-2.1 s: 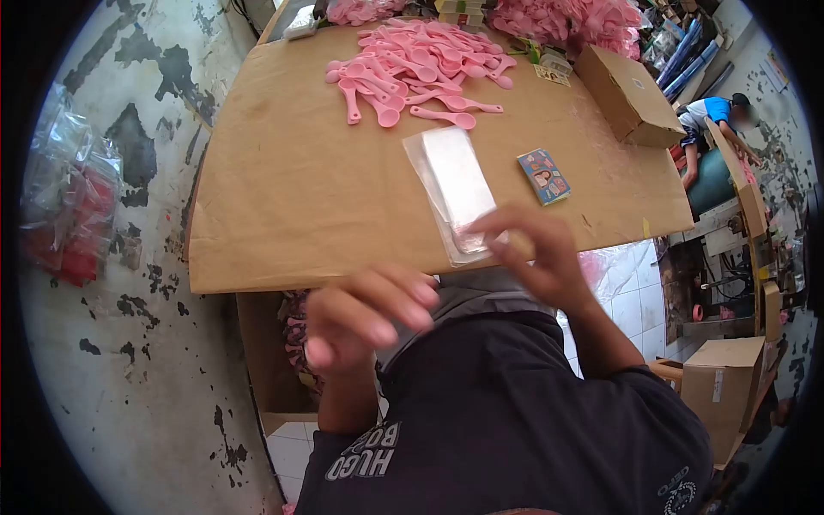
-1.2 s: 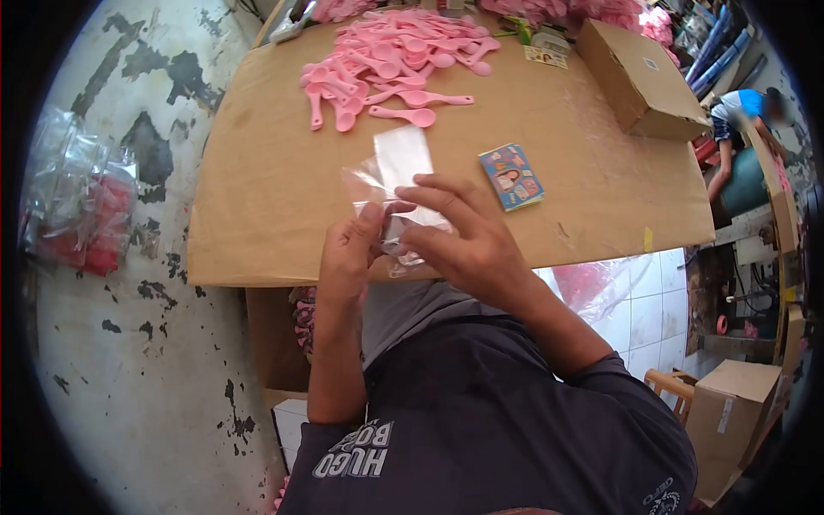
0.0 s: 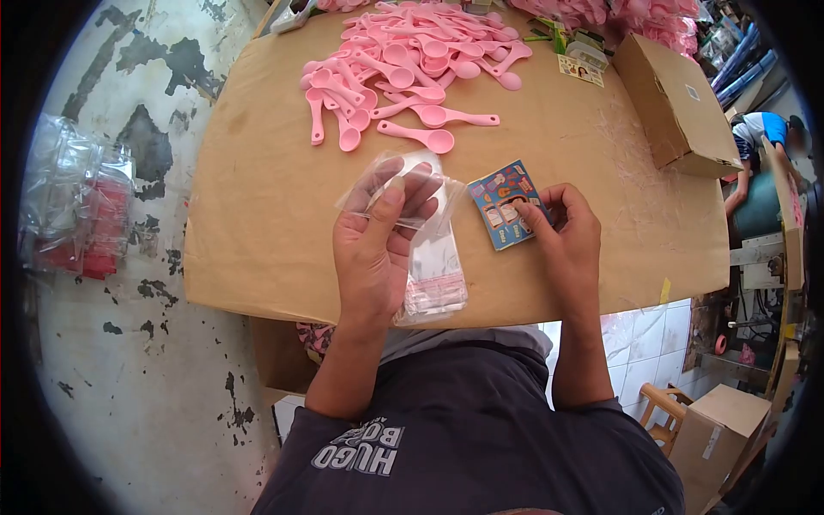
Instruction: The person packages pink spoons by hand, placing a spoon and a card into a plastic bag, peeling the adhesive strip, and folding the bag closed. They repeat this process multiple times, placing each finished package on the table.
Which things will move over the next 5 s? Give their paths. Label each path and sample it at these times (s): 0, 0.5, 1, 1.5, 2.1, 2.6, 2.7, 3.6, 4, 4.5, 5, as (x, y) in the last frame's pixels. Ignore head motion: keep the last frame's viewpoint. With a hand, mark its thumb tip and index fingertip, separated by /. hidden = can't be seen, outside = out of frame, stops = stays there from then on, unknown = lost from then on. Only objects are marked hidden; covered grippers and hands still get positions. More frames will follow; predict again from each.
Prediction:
clear plastic bag: (397, 196) (400, 186) (427, 189) (457, 194) (424, 225) (370, 215) (347, 217) (323, 218) (369, 223) (382, 221) (459, 226)
blue printed card: (510, 202) (492, 201) (479, 203) (463, 195) (447, 229) (385, 214) (351, 215) (329, 214) (376, 216) (381, 211) (469, 221)
pink plastic spoon: (453, 117) (453, 117) (453, 117) (453, 117) (453, 117) (453, 117) (453, 117) (446, 235) (390, 218) (372, 199) (500, 193)
left hand: (392, 187)/(396, 158) (399, 183)/(406, 150) (436, 185)/(440, 152) (470, 200)/(451, 139) (410, 187)/(390, 113) (362, 175)/(383, 150) (315, 177)/(335, 157) (268, 202)/(290, 164) (316, 191)/(357, 150) (343, 174)/(378, 146) (358, 185)/(413, 154)
right hand: (525, 201)/(536, 198) (507, 210)/(498, 210) (512, 218)/(506, 207) (498, 201)/(494, 183) (471, 240)/(472, 235) (457, 264)/(452, 257) (485, 196)/(487, 185) (468, 251)/(464, 232) (444, 251)/(446, 224) (494, 229)/(507, 189) (467, 244)/(469, 186)

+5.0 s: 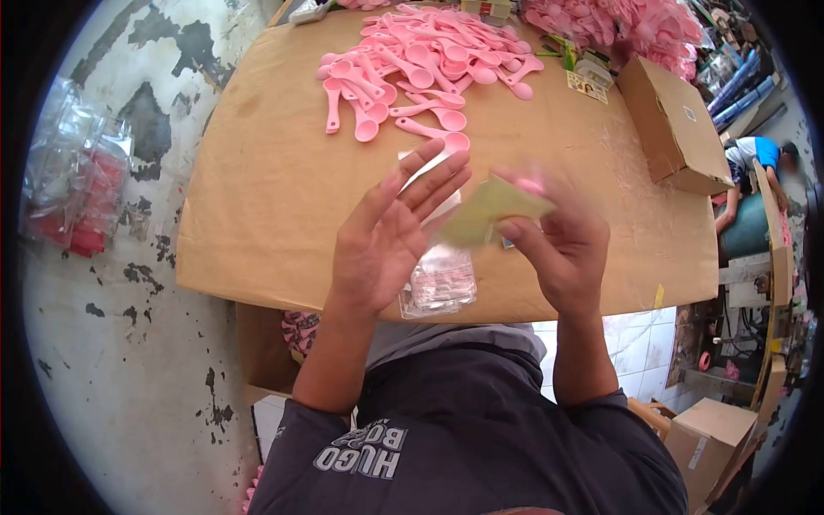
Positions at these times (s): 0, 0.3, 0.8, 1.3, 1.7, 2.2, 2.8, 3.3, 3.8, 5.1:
clear plastic bag: (492, 210) (464, 225) (470, 241) (471, 247) (473, 238) (485, 241) (473, 271) (477, 243) (300, 188) (300, 188)
blue printed card: (492, 211) (463, 232) (468, 249) (471, 252) (474, 240) (485, 242) (474, 269) (477, 244) (302, 189) (302, 189)
pink plastic spoon: (525, 185) (471, 195) (476, 207) (482, 218) (482, 208) (489, 208) (480, 292) (478, 228) (296, 182) (297, 182)
thin adhesive backing strip: hidden hidden (507, 170) (628, 185) hidden hidden hidden hidden hidden hidden
left hand: (393, 165)/(441, 144) (478, 201)/(479, 166) (489, 238)/(483, 167) (489, 224)/(482, 179) (486, 214)/(487, 192) (472, 215)/(473, 189) (430, 240)/(437, 231) (455, 267)/(463, 230) (304, 248)/(304, 213) (385, 211)/(411, 218)
right hand: (497, 228)/(502, 174) (478, 231)/(509, 152) (520, 181)/(525, 159) (643, 178)/(651, 174) (524, 208)/(514, 197) (527, 210)/(517, 197) (531, 238)/(517, 248) (510, 258)/(526, 214) (437, 257)/(444, 238) (460, 226)/(463, 213)

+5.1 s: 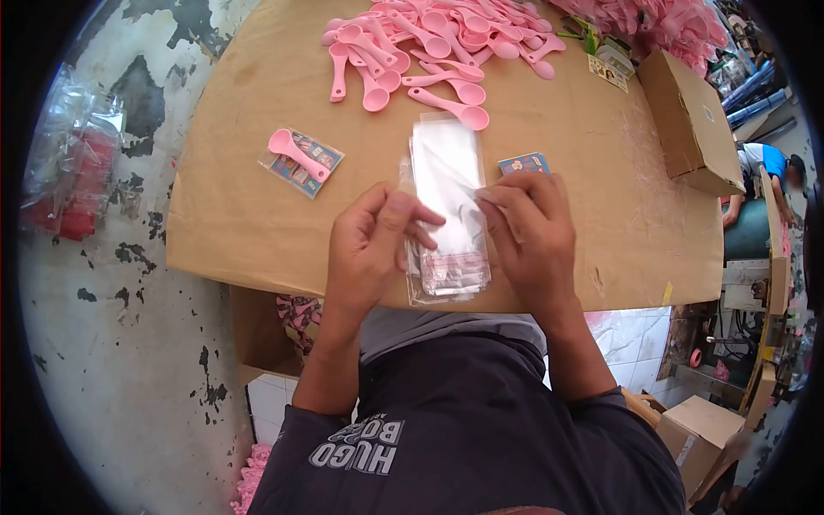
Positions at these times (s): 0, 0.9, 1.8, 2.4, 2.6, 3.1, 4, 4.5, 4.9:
clear plastic bag: (444, 206) (385, 170) (409, 168) (431, 175) (431, 201) (419, 208) (330, 236) stops
blue printed card: (525, 174) (548, 181) (478, 209) (441, 182) (434, 197) (399, 196) (320, 228) stops
left hand: (399, 189)/(426, 197) (393, 163)/(399, 138) (437, 176)/(443, 151) (461, 195)/(459, 153) (411, 167)/(379, 103) (398, 165)/(411, 118) (299, 193)/(319, 174) (302, 195)/(323, 178) (295, 202)/(316, 184)
right hand: (480, 210)/(484, 195) (559, 186)/(567, 199) (501, 218)/(495, 213) (484, 196)/(482, 189) (481, 212)/(478, 209) (447, 218)/(471, 210) outside (567, 34)/(552, 33) (572, 96)/(591, 104)

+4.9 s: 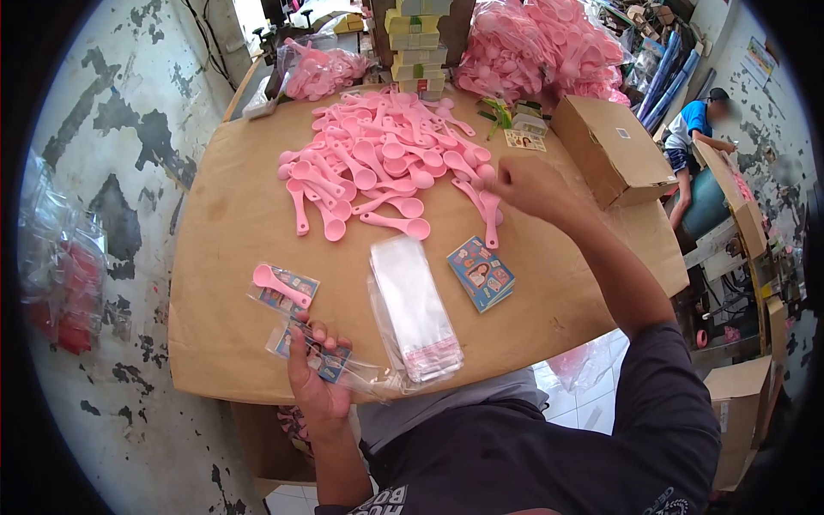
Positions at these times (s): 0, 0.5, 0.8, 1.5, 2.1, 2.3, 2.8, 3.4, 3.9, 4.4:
clear plastic bag: (322, 355) (292, 329) (309, 318) (355, 316) (364, 309) (381, 320) (420, 316) (430, 332) (425, 332) (422, 326)
blue printed card: (313, 351) (278, 329) (305, 315) (345, 312) (361, 303) (372, 309) (421, 324) (432, 342) (427, 339) (422, 329)
pink plastic spoon: (491, 216) (504, 207) (438, 332) (386, 319) (356, 300) (370, 307) (426, 287) (438, 312) (426, 309) (422, 303)
thin adhesive backing strip: hidden hidden hidden hidden hidden hidden hidden (432, 265) (534, 249) hidden
left hand: (290, 329)/(303, 311) (241, 314)/(250, 287) (265, 304)/(280, 271) (318, 298)/(340, 262) (331, 277)/(356, 255) (348, 273)/(387, 249) (402, 298)/(405, 258) (439, 320)/(419, 268) (425, 308)/(419, 280) (406, 304)/(408, 283)
right hand: (492, 182)/(510, 182) (505, 220)/(509, 214) (452, 343)/(446, 334) (435, 332)/(423, 309) (459, 338)/(445, 333) (439, 302)/(416, 286) (431, 311)/(435, 246) (445, 271)/(442, 250) (540, 213)/(539, 207) (444, 296)/(437, 282)

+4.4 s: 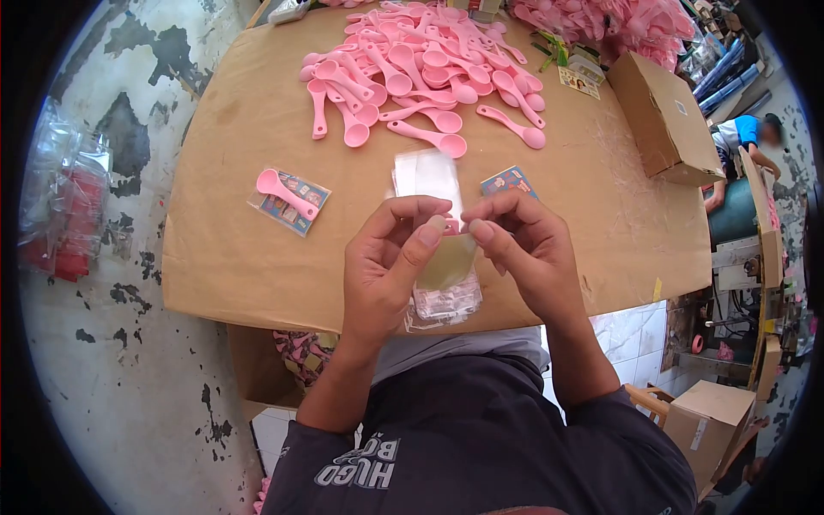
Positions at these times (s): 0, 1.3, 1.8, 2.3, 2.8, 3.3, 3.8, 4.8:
clear plastic bag: (447, 256) (455, 263) (424, 219) (306, 207) (308, 201) stops
blue printed card: (447, 260) (455, 268) (424, 221) (309, 210) stops
pink plastic spoon: (451, 228) (452, 229) (407, 196) (302, 202) stops
clear plastic bag: hidden hidden hidden (429, 230) (430, 232) (421, 264) (383, 229) (401, 223)
blue printed card: (510, 193) (510, 193) (510, 193) (510, 193) (510, 193) (510, 193) (517, 206) (458, 256)
left hand: (432, 227)/(438, 201) (424, 226)/(418, 192) (404, 232)/(406, 190) (283, 226)/(305, 194) (384, 223)/(397, 239) (415, 235)/(438, 242) (391, 223)/(394, 205) (412, 213)/(414, 191)
right hand: (481, 225)/(473, 206) (484, 234)/(489, 196) (473, 242)/(481, 202) (450, 268)/(454, 255) (461, 252)/(467, 240) (460, 279)/(460, 267) (531, 201)/(549, 206) (479, 257)/(474, 248)

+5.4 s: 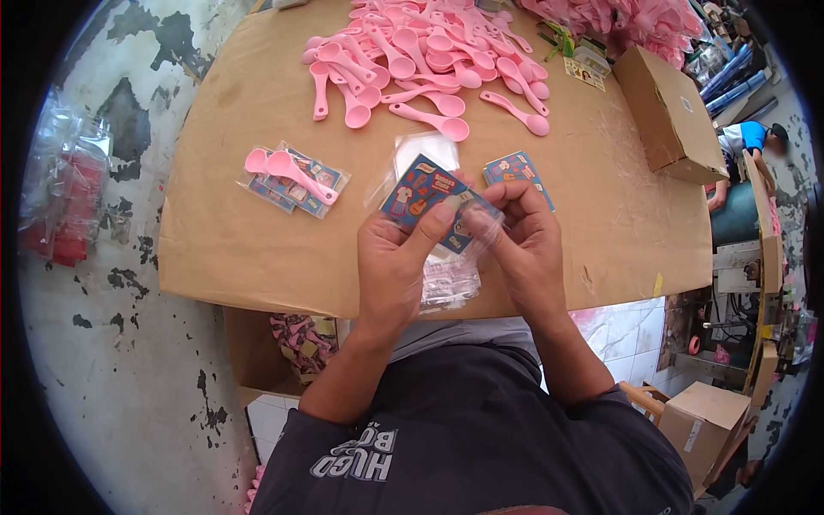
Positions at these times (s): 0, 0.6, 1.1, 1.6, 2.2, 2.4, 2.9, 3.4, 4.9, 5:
clear plastic bag: (435, 206) (438, 230) (416, 211) (330, 213) (293, 202) (306, 205) (406, 220) (395, 212) (463, 264) (465, 267)
blue printed card: (435, 203) (417, 225) (397, 196) (308, 211) (268, 205) (287, 207) (399, 217) (381, 205) (463, 275) (465, 279)
pink plastic spoon: (516, 112) (516, 112) (516, 112) (511, 105) (496, 191) (436, 226) (393, 206) (376, 199) (472, 232) (473, 233)
left hand: (449, 200)/(448, 173) (400, 174)/(385, 110) (408, 162)/(432, 141) (296, 175)/(325, 142) (219, 199)/(244, 150) (241, 203)/(273, 143) (355, 178)/(404, 143) (332, 162)/(389, 140) (472, 245)/(466, 176) (473, 244)/(464, 174)
right hand: (477, 210)/(481, 196) (457, 233)/(459, 222) (460, 244)/(464, 213) (504, 94)/(508, 81) (547, 192)/(556, 189) (490, 229)/(500, 225) (458, 248)/(479, 213) (502, 217)/(487, 188) (620, 132)/(614, 113) (630, 126)/(637, 97)

